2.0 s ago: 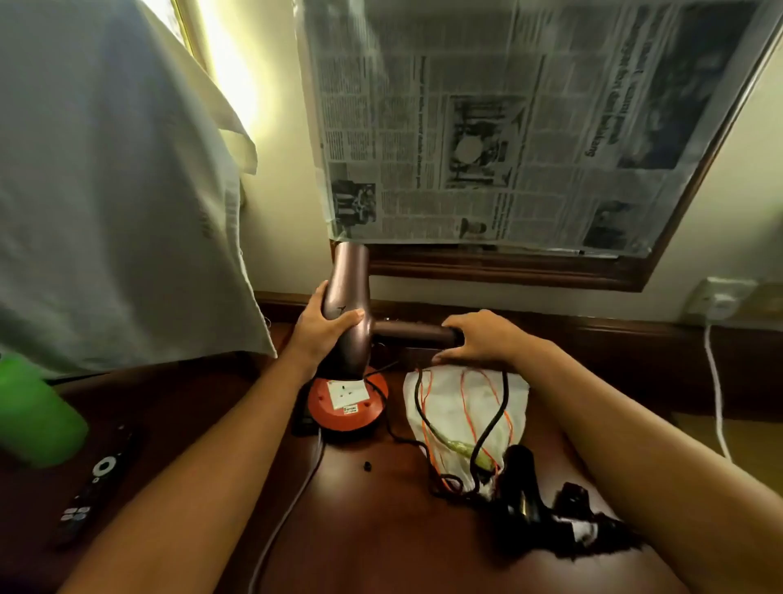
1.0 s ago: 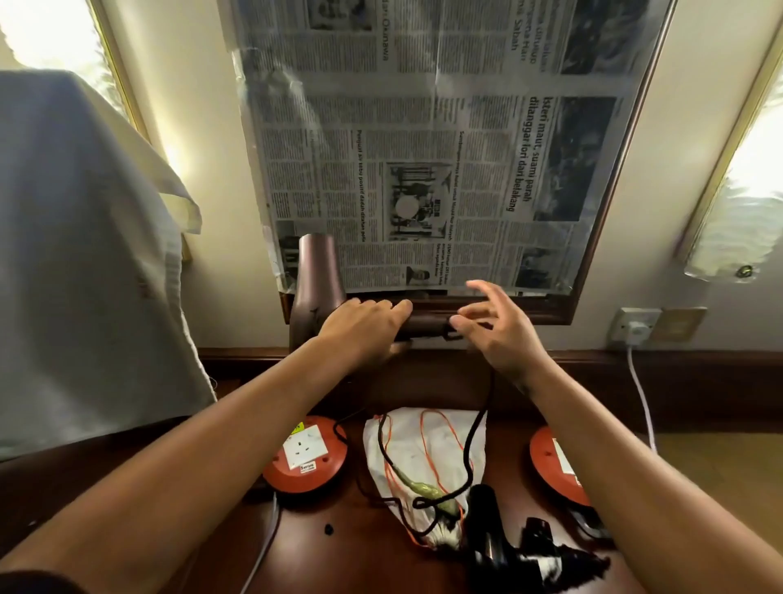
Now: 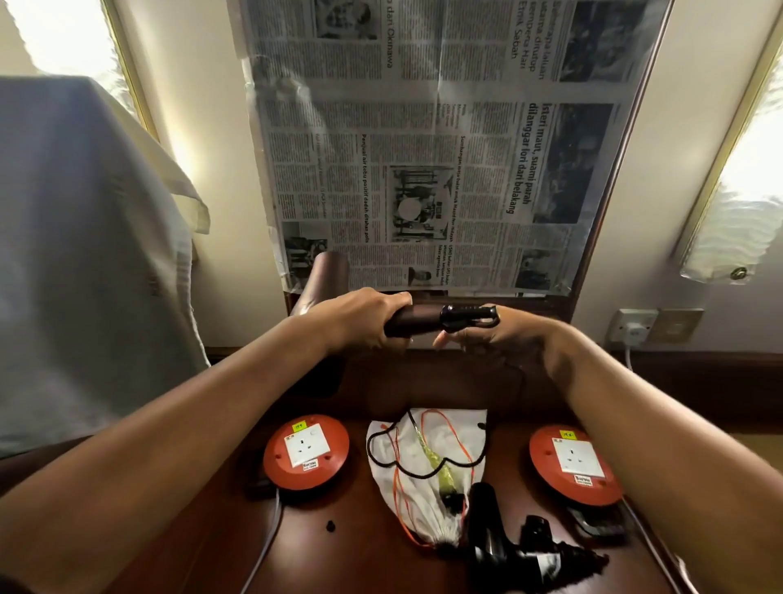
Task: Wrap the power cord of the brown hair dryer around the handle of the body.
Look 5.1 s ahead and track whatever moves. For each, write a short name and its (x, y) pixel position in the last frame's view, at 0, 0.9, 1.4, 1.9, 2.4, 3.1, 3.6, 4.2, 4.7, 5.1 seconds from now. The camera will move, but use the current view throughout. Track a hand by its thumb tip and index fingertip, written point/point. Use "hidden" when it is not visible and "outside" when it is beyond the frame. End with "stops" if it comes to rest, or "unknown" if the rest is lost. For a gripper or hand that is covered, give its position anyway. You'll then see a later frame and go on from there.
brown hair dryer: (333, 314) (319, 306) (322, 308) (324, 305) (320, 313) (320, 305) (321, 303) (320, 314) stops
black power cord with yellow-wrapped plug: (480, 447) (478, 452) (471, 411) (488, 460) (535, 376) (475, 409) (479, 410) (479, 355) (444, 370) (449, 400)
left hand: (407, 341)/(406, 318) (402, 319)/(386, 301) (402, 326)/(385, 307) (406, 335)/(404, 315) (401, 346)/(397, 324) (399, 315)/(386, 302) (403, 328)/(397, 312) (401, 353)/(403, 327) (403, 339)/(393, 323) (404, 333)/(394, 320)
right hand: (444, 345)/(436, 348) (463, 313)/(441, 303) (450, 341)/(436, 354) (445, 333)/(460, 365) (464, 284)/(460, 287) (458, 341)/(443, 347) (446, 327)/(448, 359) (444, 304)/(467, 306) (440, 307)/(438, 314) (437, 346)/(424, 365)

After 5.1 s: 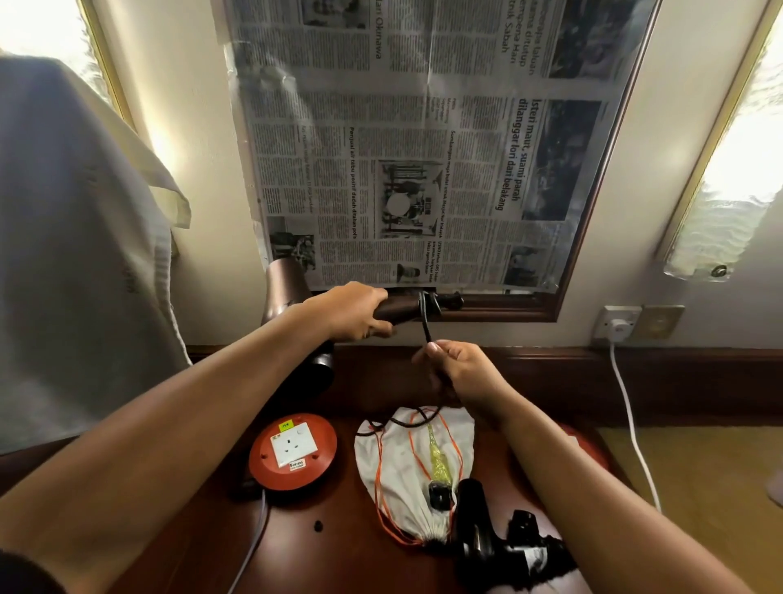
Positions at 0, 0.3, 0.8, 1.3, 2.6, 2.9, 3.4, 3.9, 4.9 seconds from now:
brown hair dryer: (308, 311) (301, 306) (291, 306) (288, 308) (298, 308) (303, 308) (306, 311) (303, 308) (336, 370)
black power cord with yellow-wrapped plug: (438, 398) (451, 381) (486, 384) (508, 353) (458, 401) (449, 395) (433, 323) (449, 318) (450, 395)
left hand: (393, 331)/(382, 318) (389, 324)/(375, 310) (375, 331)/(370, 315) (376, 344)/(377, 319) (392, 331)/(378, 316) (390, 323)/(381, 309) (402, 316)/(390, 304) (400, 343)/(397, 316) (413, 372)/(408, 358)
right hand: (426, 344)/(413, 363) (430, 330)/(426, 373) (425, 318)/(423, 338) (418, 293)/(454, 288) (413, 343)/(402, 337) (424, 338)/(425, 368) (436, 325)/(435, 361) (455, 313)/(458, 322) (445, 339)/(433, 368)

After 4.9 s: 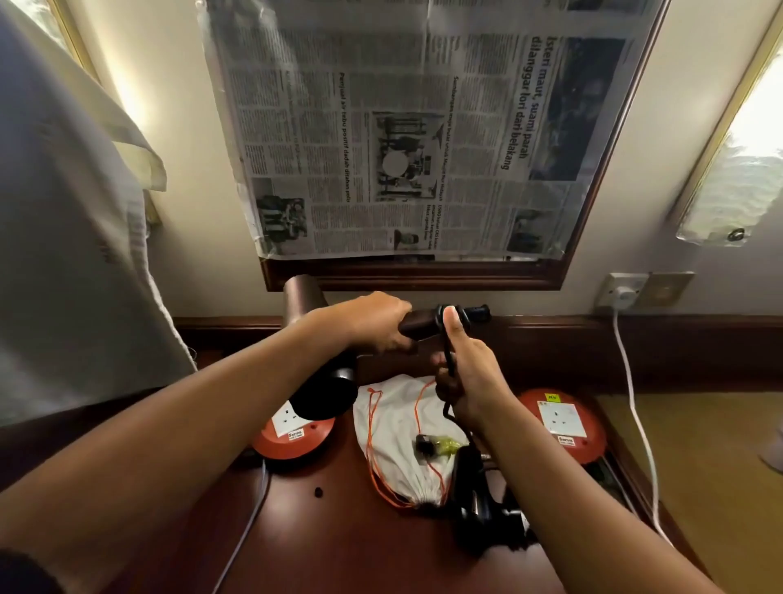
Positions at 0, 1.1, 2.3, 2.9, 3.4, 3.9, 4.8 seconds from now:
brown hair dryer: (330, 343) (346, 334) (319, 340) (304, 338) (302, 334) (311, 329) (316, 314)
black power cord with yellow-wrapped plug: (450, 367) (456, 387) (426, 375) (429, 377) (434, 344) (429, 327) (421, 314)
left hand: (412, 345)/(406, 329) (307, 275)/(285, 288) (305, 321)/(304, 329) (290, 318)/(298, 326) (293, 313)/(293, 313) (304, 306)/(291, 309) (302, 288)/(297, 299)
right hand: (445, 310)/(432, 340) (460, 310)/(463, 313) (425, 383)/(404, 395) (420, 367)/(408, 382) (428, 327)/(448, 336) (425, 302)/(440, 312) (407, 333)/(394, 372)

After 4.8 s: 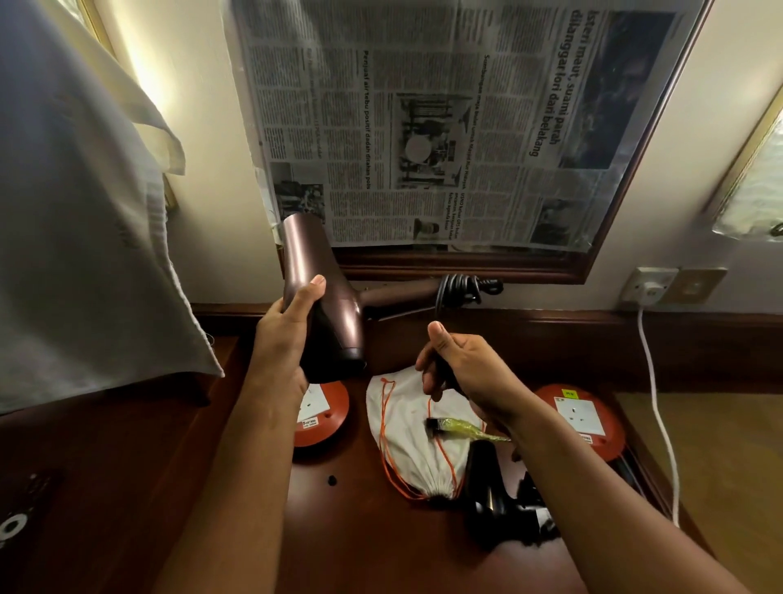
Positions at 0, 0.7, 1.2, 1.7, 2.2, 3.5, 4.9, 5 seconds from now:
brown hair dryer: (336, 304) (323, 283) (326, 292) (334, 284) (330, 281) (332, 302) (332, 286) (333, 287)
black power cord with yellow-wrapped plug: (445, 306) (463, 282) (456, 301) (451, 284) (444, 278) (465, 301) (438, 280) (439, 286)
left hand: (324, 277)/(317, 288) (302, 261)/(318, 277) (323, 269)/(308, 265) (331, 263)/(314, 262) (314, 259)/(307, 266) (318, 280)/(330, 298) (323, 264)/(312, 275) (322, 265)/(313, 278)
right hand: (430, 326)/(416, 366) (446, 310)/(435, 331) (461, 265)/(465, 280) (454, 272)/(452, 289) (434, 295)/(426, 338) (472, 311)/(478, 319) (432, 306)/(414, 303) (432, 315)/(408, 312)

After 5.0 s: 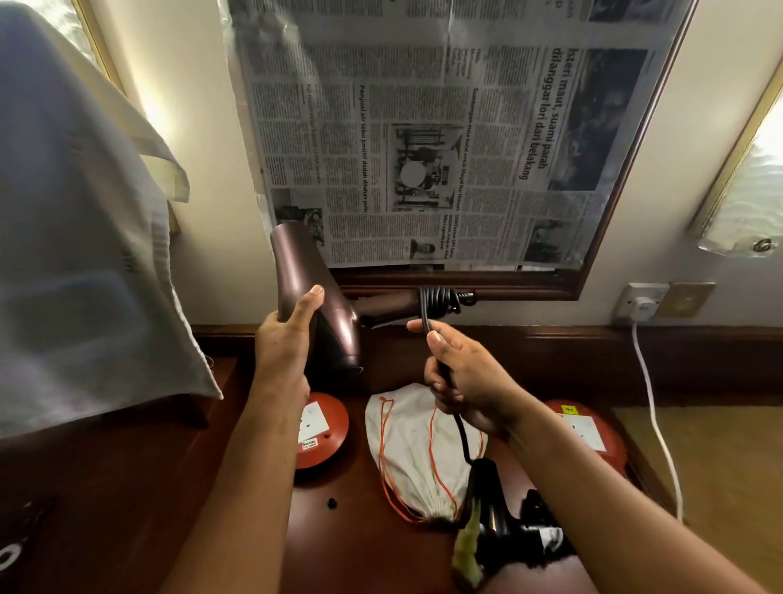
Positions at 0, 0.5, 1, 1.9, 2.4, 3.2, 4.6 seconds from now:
black power cord with yellow-wrapped plug: (436, 306) (443, 293) (454, 298) (458, 330) (438, 295) (440, 295) (468, 332)
left hand: (322, 287)/(313, 299) (322, 286)/(326, 304) (311, 293)/(322, 305) (349, 297)/(330, 296) (335, 282)/(318, 295) (322, 296)/(329, 313) (345, 292)/(339, 294)
right hand: (430, 335)/(406, 332) (434, 349)/(424, 379) (454, 315)/(453, 332) (451, 283)/(490, 286) (453, 309)/(437, 319) (426, 357)/(413, 375) (470, 280)/(478, 288)

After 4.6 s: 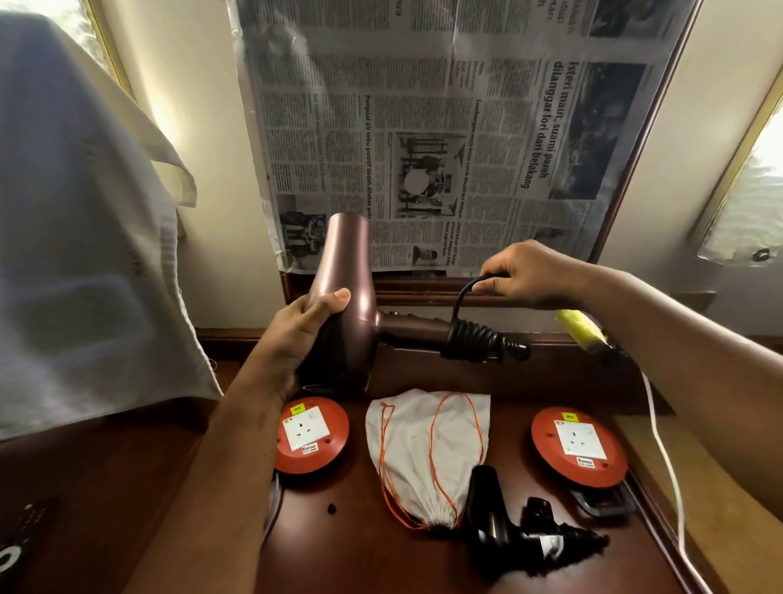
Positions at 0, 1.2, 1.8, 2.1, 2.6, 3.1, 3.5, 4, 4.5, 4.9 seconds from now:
brown hair dryer: (352, 316) (336, 297) (333, 292) (329, 301) (357, 323) (352, 355) (331, 381) (331, 451) (326, 537) (326, 561)
black power cord with yellow-wrapped plug: (470, 338) (430, 273) (431, 258) (444, 291) (467, 349) (439, 379) (405, 390) (401, 456) (396, 512) (400, 534)
left hand: (350, 297)/(343, 299) (322, 276)/(321, 294) (311, 269)/(323, 282) (310, 277)/(323, 290) (353, 302)/(348, 313) (365, 343)/(336, 340) (346, 375)/(309, 372) (337, 444)/(316, 443) (333, 525)/(319, 536) (330, 551)/(325, 557)
right hand: (472, 287)/(481, 294) (428, 357)/(411, 364) (420, 358)/(408, 371) (432, 346)/(446, 356) (470, 328)/(485, 291) (431, 323)/(425, 309) (404, 361)/(418, 367) (400, 431)/(390, 452) (373, 525)/(385, 512) (345, 545)/(372, 532)

